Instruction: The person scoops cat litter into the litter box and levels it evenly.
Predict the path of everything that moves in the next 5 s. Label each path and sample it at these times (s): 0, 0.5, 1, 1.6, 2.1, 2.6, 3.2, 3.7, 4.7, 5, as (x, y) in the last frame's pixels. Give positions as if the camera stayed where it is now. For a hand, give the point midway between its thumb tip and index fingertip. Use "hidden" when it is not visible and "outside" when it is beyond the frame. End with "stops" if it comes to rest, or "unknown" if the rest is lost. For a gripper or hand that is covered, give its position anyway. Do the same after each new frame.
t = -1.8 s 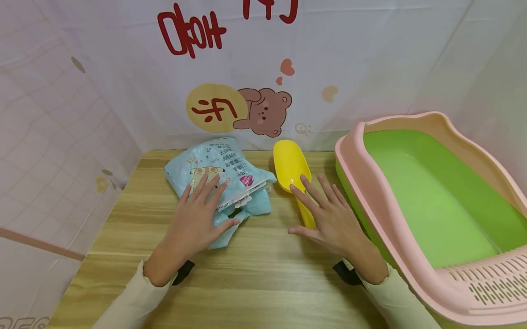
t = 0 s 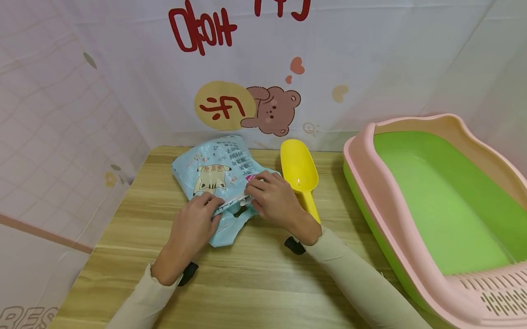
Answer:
patterned bag clip: (238, 199) (238, 199) (241, 199) (267, 194) (302, 192) (323, 204) (329, 215) stops
right hand: (249, 196) (249, 196) (253, 196) (279, 195) (312, 197) (335, 205) (341, 218) (341, 220) stops

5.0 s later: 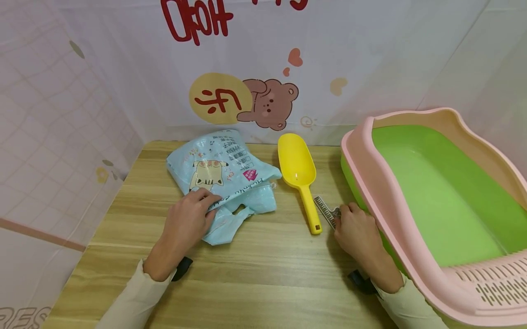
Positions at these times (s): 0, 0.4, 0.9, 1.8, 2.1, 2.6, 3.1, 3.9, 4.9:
patterned bag clip: (329, 213) (340, 215) stops
right hand: (342, 217) (324, 197) (287, 175) (276, 171) (276, 170) (272, 177) (270, 175) (276, 175) (277, 183)

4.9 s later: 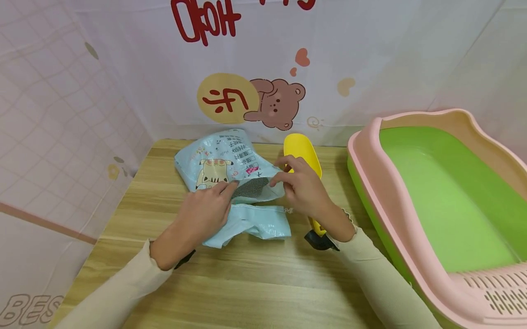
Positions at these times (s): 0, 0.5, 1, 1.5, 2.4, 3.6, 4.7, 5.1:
yellow plastic scoop: (305, 160) (305, 160) (305, 160) (305, 160) (304, 170) (312, 169) (303, 213) (292, 224)
right hand: (281, 183) (275, 182) (274, 187) (273, 191) (315, 202) (330, 205) (348, 249) (336, 255)

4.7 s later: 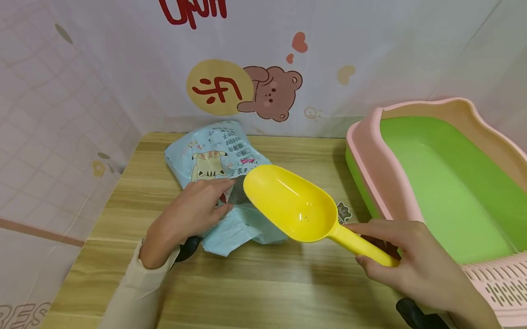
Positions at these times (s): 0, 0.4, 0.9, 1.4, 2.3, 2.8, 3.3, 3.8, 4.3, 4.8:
yellow plastic scoop: (305, 212) (293, 224) (285, 213) (278, 208) (277, 209) (275, 207) (272, 207) (269, 205) (266, 203) (263, 201)
right hand: (352, 248) (339, 255) (320, 238) (315, 226) (312, 224) (305, 223) (301, 224) (293, 219) (287, 215) (284, 215)

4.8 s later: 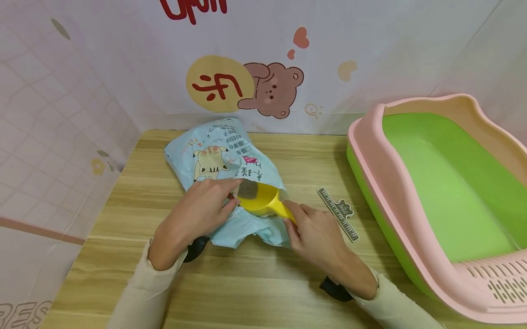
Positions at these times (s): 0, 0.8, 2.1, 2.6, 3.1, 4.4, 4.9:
yellow plastic scoop: (264, 199) (260, 195) (271, 200) (278, 206) (285, 213) (304, 226) (320, 235)
right hand: (286, 213) (280, 208) (297, 219) (308, 230) (321, 241) (349, 265) (368, 278)

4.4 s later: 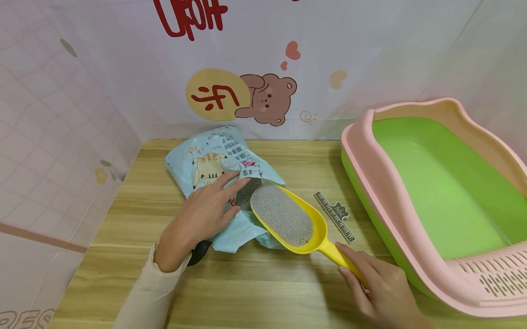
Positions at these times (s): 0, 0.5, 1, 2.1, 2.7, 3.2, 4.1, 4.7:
yellow plastic scoop: (299, 226) (314, 233) (335, 234) (364, 204) (382, 188) (399, 174) (439, 148) (437, 150)
right hand: (343, 261) (361, 273) (383, 281) (421, 252) (437, 229) (456, 214) (487, 178) (481, 170)

